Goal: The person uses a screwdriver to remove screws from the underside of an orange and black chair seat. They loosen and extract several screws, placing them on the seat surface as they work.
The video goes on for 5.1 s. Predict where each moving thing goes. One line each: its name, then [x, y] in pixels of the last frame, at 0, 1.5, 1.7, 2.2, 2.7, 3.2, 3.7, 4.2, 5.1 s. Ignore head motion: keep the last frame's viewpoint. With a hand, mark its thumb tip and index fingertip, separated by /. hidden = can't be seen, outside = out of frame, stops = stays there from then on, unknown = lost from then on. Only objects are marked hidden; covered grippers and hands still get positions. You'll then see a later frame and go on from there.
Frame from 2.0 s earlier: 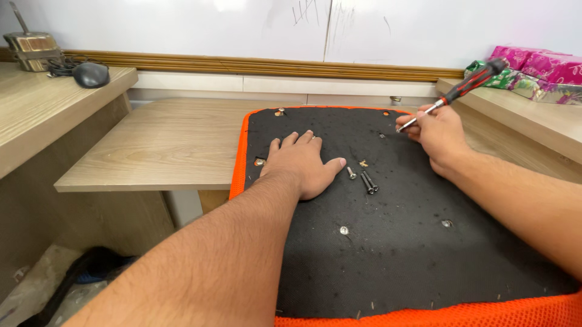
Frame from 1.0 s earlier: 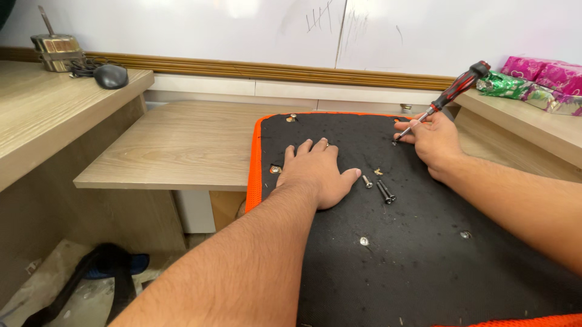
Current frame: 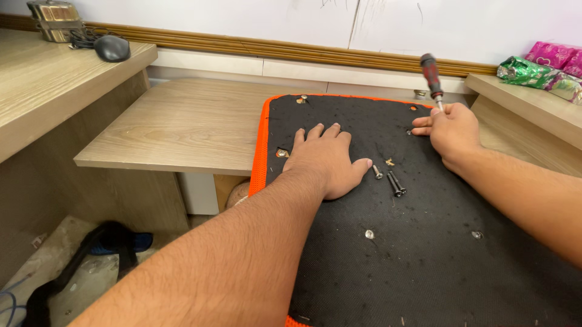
red and black screwdriver: [436, 94] [464, 90] [459, 90] [448, 84] [443, 85] [444, 87] [439, 84] [439, 80] [445, 81]
left hand: [366, 162]/[343, 134] [365, 165]/[342, 135] [365, 164]/[342, 135] [365, 164]/[343, 135] [369, 166]/[342, 136] [376, 155]/[345, 138] [378, 168]/[345, 136] [380, 172]/[347, 138] [377, 175]/[347, 137]
right hand: [436, 107]/[432, 111] [429, 107]/[425, 117] [424, 110]/[418, 119] [419, 115]/[413, 108] [417, 116]/[416, 116] [414, 116]/[415, 121] [411, 115]/[415, 113] [418, 116]/[417, 112] [415, 117]/[420, 111]

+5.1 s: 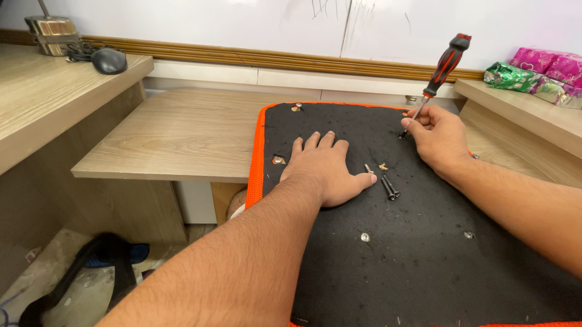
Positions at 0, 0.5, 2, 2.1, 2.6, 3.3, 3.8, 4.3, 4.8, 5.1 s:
red and black screwdriver: [433, 87] [440, 90] [449, 96] [442, 95] [416, 107] [456, 115] [401, 118] [389, 128] [387, 133] [385, 135]
short silver screw: [368, 170] [368, 170] [358, 157] hidden hidden hidden hidden hidden hidden hidden
left hand: [371, 179]/[340, 142] [372, 177]/[340, 143] [353, 155]/[343, 147] [365, 167]/[362, 162] [337, 161]/[336, 154] [339, 167]/[345, 149] [343, 159]/[334, 149] [345, 157]/[331, 145] [344, 157]/[328, 142] [347, 159]/[326, 141]
right hand: [405, 122]/[410, 117] [411, 116]/[416, 108] [417, 112]/[411, 118] [414, 111]/[408, 118] [386, 137]/[384, 138] [421, 128]/[425, 117] [414, 134]/[416, 120] [405, 138]/[406, 121] [400, 143]/[400, 131] [398, 144]/[394, 130]

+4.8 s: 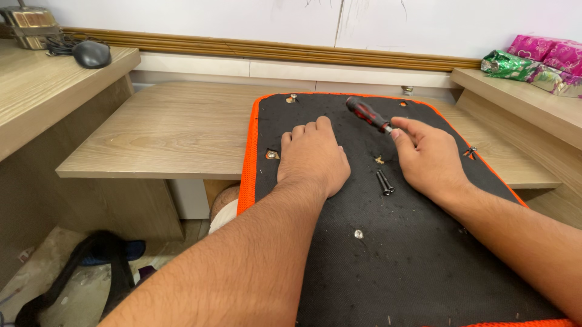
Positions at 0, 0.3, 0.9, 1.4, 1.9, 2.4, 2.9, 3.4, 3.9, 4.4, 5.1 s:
red and black screwdriver: [381, 124] [379, 126] [377, 130] [380, 122] [377, 130] [395, 116] [390, 126] [394, 127] [395, 121] [388, 128] [399, 120]
left hand: [338, 149]/[321, 134] [341, 151]/[319, 132] [348, 149]/[324, 137] [347, 152]/[321, 135] [345, 154]/[318, 134] [344, 153]/[321, 138] [341, 151]/[326, 144] [340, 150]/[321, 149] [335, 149]/[318, 147] [333, 150]/[321, 145] [327, 155]/[321, 147]
right hand: [394, 134]/[395, 121] [393, 135]/[389, 121] [391, 139]/[390, 122] [392, 130]/[388, 114] [392, 142]/[394, 123] [406, 132]/[407, 117] [404, 138]/[402, 124] [409, 140]/[406, 125] [408, 133]/[406, 116] [401, 140]/[398, 122] [409, 133]/[407, 115]

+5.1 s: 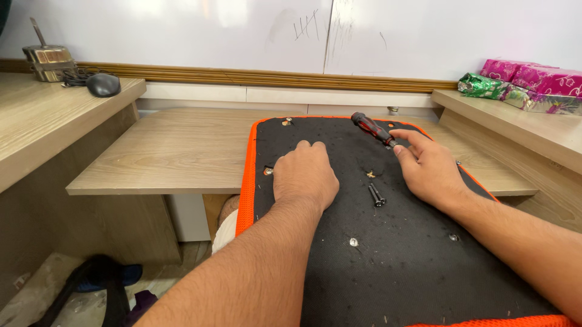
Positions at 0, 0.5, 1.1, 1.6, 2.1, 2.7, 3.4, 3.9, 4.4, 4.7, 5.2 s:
red and black screwdriver: [387, 139] [381, 146] [381, 148] [380, 147] [486, 125] [437, 116] [426, 109] [400, 106] [352, 107] [352, 104] [366, 107]
left hand: [322, 172]/[316, 165] [324, 171]/[313, 164] [322, 175]/[317, 165] [334, 170]/[321, 162] [326, 170]/[324, 166] [339, 172]/[329, 166] [338, 171]/[326, 165] [338, 171]/[324, 160] stops
right hand: [396, 150]/[394, 134] [394, 158]/[390, 143] [393, 161]/[389, 145] [393, 160]/[396, 151] [449, 128]/[442, 132] [408, 125]/[403, 130] [400, 121]/[396, 127] [402, 121]/[397, 134] [332, 119]/[329, 123] [331, 118]/[328, 123] [343, 119]/[338, 125]

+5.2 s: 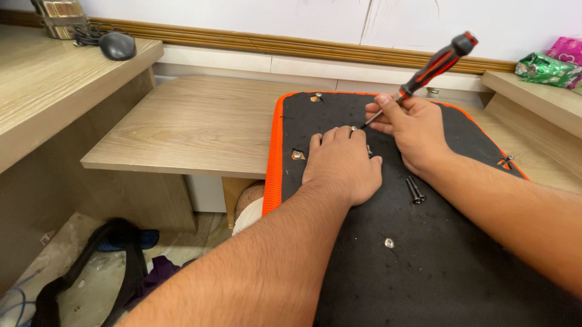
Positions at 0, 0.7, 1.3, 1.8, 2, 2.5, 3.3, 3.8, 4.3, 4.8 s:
red and black screwdriver: [414, 85] [484, 106] [492, 111] [484, 111] [482, 110] [476, 113] stops
left hand: [377, 159]/[357, 141] [357, 142]/[348, 128] [357, 134]/[346, 124] [354, 138]/[342, 122] [355, 140]/[345, 128] [356, 135]/[353, 124] [359, 137]/[350, 126] [361, 127]/[351, 129] [357, 129]/[355, 119] [354, 116]/[350, 109]
right hand: [384, 98]/[377, 104] [468, 123]/[459, 129] [479, 125]/[469, 131] [474, 126]/[464, 133] [471, 126]/[461, 134] [466, 131]/[458, 136] stops

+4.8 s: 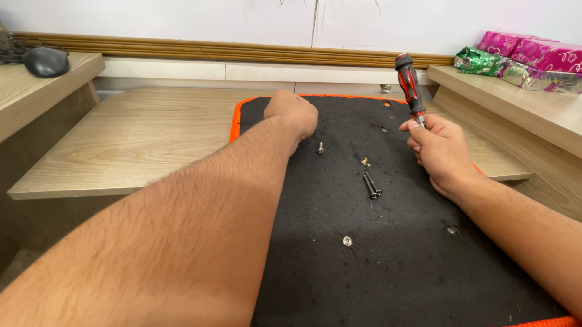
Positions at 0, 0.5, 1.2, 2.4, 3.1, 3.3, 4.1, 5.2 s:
red and black screwdriver: [416, 106] [414, 108] [414, 98] [450, 114] [437, 120] [429, 124] [424, 123] [445, 119]
short silver screw: [321, 148] [326, 149] [333, 150] [332, 147] [332, 151] [331, 149] [338, 154] hidden
left hand: [307, 119]/[303, 112] [317, 145]/[311, 129] [325, 149]/[307, 139] [332, 156]/[311, 137] [339, 157]/[324, 147] [337, 154]/[324, 150] [341, 159]/[338, 153] [333, 154]/[330, 151]
right hand: [411, 124]/[405, 130] [409, 124]/[404, 131] [413, 111]/[401, 117] [419, 120]/[426, 112] [414, 117]/[407, 122] [431, 108]/[409, 121] [426, 107]/[407, 121] [457, 102]/[445, 114]

